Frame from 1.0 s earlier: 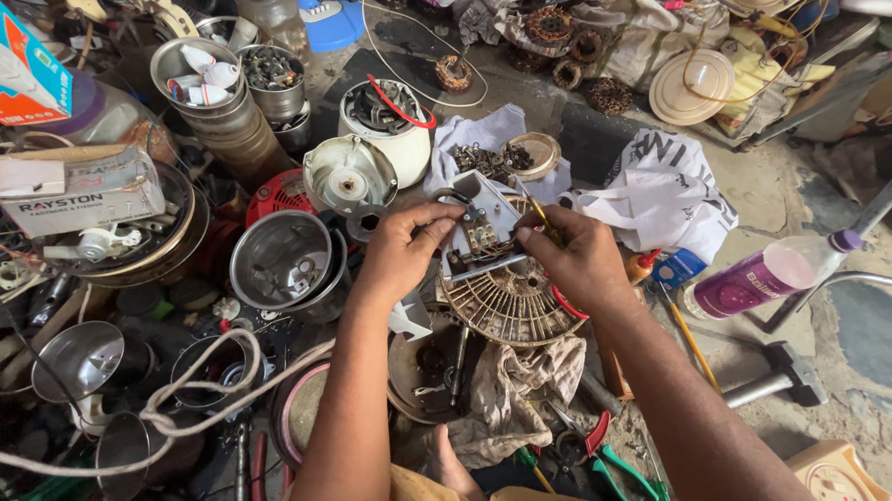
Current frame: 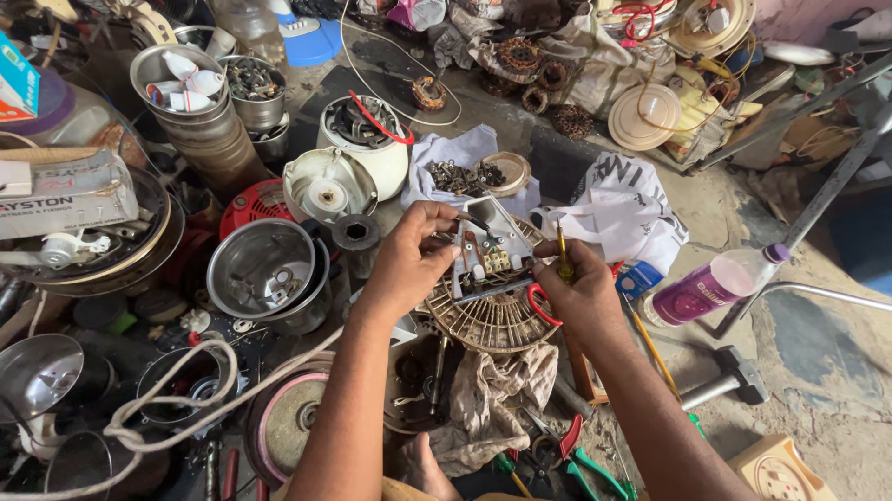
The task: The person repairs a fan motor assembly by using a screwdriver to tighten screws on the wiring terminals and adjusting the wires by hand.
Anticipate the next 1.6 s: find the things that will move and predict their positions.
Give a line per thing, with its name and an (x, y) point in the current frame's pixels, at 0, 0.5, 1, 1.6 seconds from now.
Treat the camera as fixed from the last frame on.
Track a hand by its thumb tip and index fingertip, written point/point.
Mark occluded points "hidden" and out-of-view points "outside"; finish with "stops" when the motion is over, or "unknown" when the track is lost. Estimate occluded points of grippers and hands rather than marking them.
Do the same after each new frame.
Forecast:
grey plastic housing with wiring terminals: (489, 252) (494, 253) (516, 273) (502, 230)
yellow-handled screwdriver: (563, 255) (567, 250) (546, 221) (550, 246)
left hand: (457, 251)/(454, 218) (462, 251)/(461, 225) (495, 278)/(485, 262) (486, 285)/(494, 268)
right hand: (538, 269)/(540, 256) (545, 264)/(543, 249) (530, 233)/(536, 257) (530, 260)/(530, 253)

